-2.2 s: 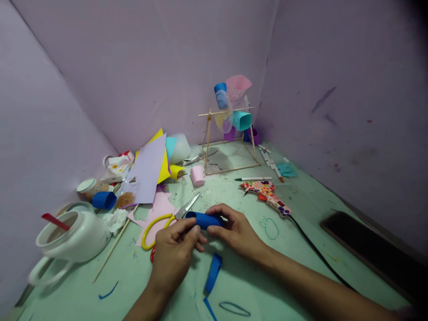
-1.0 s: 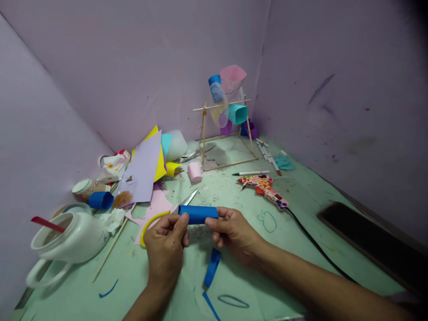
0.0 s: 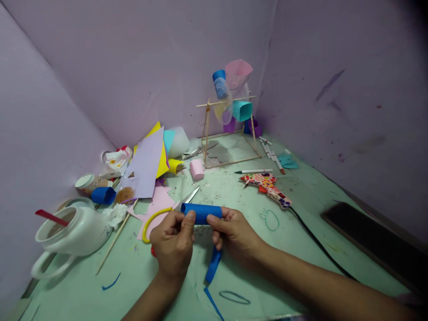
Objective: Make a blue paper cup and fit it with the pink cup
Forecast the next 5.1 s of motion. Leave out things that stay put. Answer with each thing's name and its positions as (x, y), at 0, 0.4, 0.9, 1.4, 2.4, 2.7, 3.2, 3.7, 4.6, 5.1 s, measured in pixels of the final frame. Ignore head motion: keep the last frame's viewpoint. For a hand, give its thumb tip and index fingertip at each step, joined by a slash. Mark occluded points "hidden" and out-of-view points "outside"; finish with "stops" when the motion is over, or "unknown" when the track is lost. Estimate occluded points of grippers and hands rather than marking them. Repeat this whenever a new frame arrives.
blue paper cup: (202, 214) (201, 211) (196, 210) (199, 208) (197, 213) (202, 215) (196, 198) (170, 195) (198, 213) (199, 212)
pink paper cup: (197, 169) (197, 169) (197, 169) (197, 169) (197, 169) (197, 169) (197, 169) (194, 167) (219, 209) (219, 209)
left hand: (190, 211)/(191, 231) (186, 203)/(185, 227) (180, 199)/(179, 224) (190, 201)/(186, 213) (185, 206)/(183, 216) (191, 211)/(188, 224) (208, 210)/(199, 194) (182, 200)/(176, 195) (206, 229)/(205, 222) (209, 227)/(206, 221)
right hand: (205, 215)/(205, 219) (210, 204)/(212, 215) (211, 206)/(211, 214) (207, 212)/(211, 214) (211, 207)/(211, 209) (221, 196)/(219, 199) (198, 205)/(194, 190) (188, 167)/(203, 158) (220, 224)/(215, 204) (216, 227)/(220, 213)

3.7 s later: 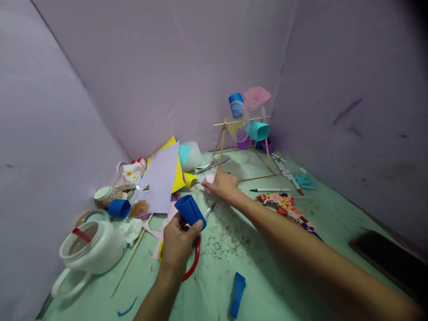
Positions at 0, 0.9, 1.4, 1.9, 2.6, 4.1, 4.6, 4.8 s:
blue paper cup: (191, 212) (219, 234) (219, 232) (218, 232) (218, 230) (223, 227) (227, 225) (227, 226)
pink paper cup: (209, 182) (239, 230) (238, 229) (235, 227) (233, 226) (221, 187) stops
left hand: (203, 219)/(195, 213) (227, 251)/(226, 243) (231, 250)/(226, 242) (232, 247)/(227, 237) (238, 245)/(228, 235) (236, 246)/(226, 247) (221, 229)/(217, 227) (216, 225)/(215, 225)
right hand: (204, 182)/(218, 173) (242, 247)/(236, 224) (237, 251)/(241, 235) (233, 250)/(240, 234) (232, 247)/(239, 231) (242, 219)/(239, 208) (232, 231)/(238, 221) (234, 226)/(234, 224)

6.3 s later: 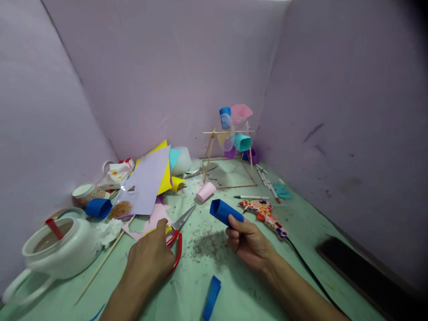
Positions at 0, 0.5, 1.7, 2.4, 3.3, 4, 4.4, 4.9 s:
blue paper cup: (226, 213) (206, 237) (212, 255) (216, 250) (228, 233) stops
scissors with red and yellow handles: (174, 229) (181, 227) (188, 239) (184, 243) (182, 235) (186, 235) (182, 236) (188, 241)
left hand: (166, 245)/(168, 228) (199, 237)/(177, 215) (201, 246)/(183, 224) (200, 240)/(185, 227) (188, 240)/(190, 228) (186, 242)/(195, 223) (183, 242)/(193, 227) (189, 249)/(198, 230)
right hand: (227, 217)/(233, 218) (205, 244)/(209, 250) (205, 256)/(200, 249) (211, 243)/(211, 247) (223, 223)/(225, 229) (223, 221)/(224, 227) (222, 224)/(224, 229) (223, 226)/(220, 228)

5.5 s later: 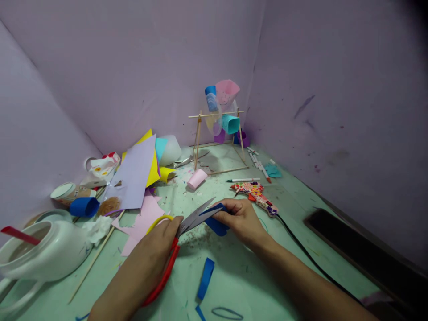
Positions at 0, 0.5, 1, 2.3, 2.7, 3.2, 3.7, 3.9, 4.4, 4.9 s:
blue paper cup: (217, 220) (217, 220) (214, 227) (205, 235) (203, 233) (185, 210) (195, 215) (199, 216) (180, 205) (162, 201)
scissors with red and yellow handles: (178, 232) (177, 233) hidden (148, 222) stops
right hand: (210, 213)/(208, 216) (209, 214)/(207, 216) (205, 220)/(200, 222) (197, 230)/(196, 228) (195, 240)/(190, 220) (204, 219)/(202, 210) (202, 223)/(202, 224) (205, 222)/(205, 228) (206, 220)/(205, 218) outside

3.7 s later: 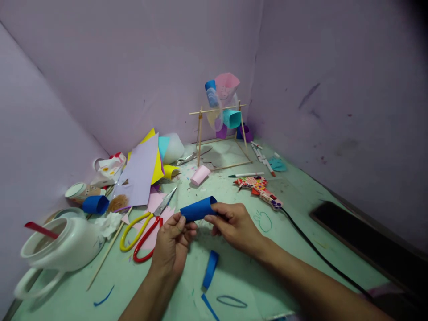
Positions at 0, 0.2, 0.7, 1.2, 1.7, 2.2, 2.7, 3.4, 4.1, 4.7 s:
blue paper cup: (199, 210) (202, 211) (184, 201) (167, 197) (213, 209) (175, 217) (162, 211) (203, 242) (200, 242) (199, 242)
pink paper cup: (200, 176) (200, 176) (200, 176) (200, 176) (200, 176) (198, 175) (199, 184) (222, 231) (220, 227) (217, 229)
left hand: (190, 218)/(187, 215) (193, 219)/(192, 219) (172, 211)/(171, 213) (157, 208)/(150, 212) (203, 222)/(201, 220) (189, 220)/(182, 218) (176, 217)/(167, 215) (209, 256)/(204, 237) (214, 257)/(205, 250) (213, 255)/(206, 249)
right hand: (206, 218)/(205, 218) (208, 216)/(208, 222) (208, 214)/(208, 213) outside (202, 211)/(212, 191) (193, 186)/(197, 173) (197, 182)/(195, 180) (225, 249)/(219, 246) (228, 249)/(216, 244) (227, 253)/(214, 246)

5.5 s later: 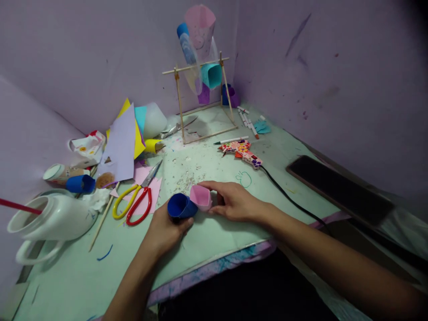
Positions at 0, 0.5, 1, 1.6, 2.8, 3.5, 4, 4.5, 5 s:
blue paper cup: (182, 207) (181, 206) (176, 202) (174, 191) (181, 189) (187, 184) (192, 178) (197, 169) (191, 176)
pink paper cup: (201, 197) (200, 196) (199, 183) (179, 145) stops
scissors with red and yellow handles: (141, 189) (141, 189) (141, 189) (141, 189) (141, 189) (144, 188) (133, 182) (147, 190) (162, 197)
left hand: (193, 219)/(188, 214) (194, 218)/(188, 214) (191, 210)/(183, 213) (185, 204)/(185, 192) (179, 191)/(177, 197) (140, 202)/(146, 192) (132, 190)/(130, 186) unknown
right hand: (210, 212)/(197, 186) (208, 213)/(200, 198) (203, 199)/(198, 186) (170, 193)/(167, 185) (177, 182)/(182, 190) (181, 177)/(185, 181) (185, 170)/(189, 174) (192, 161)/(195, 167) (187, 171)/(187, 175)

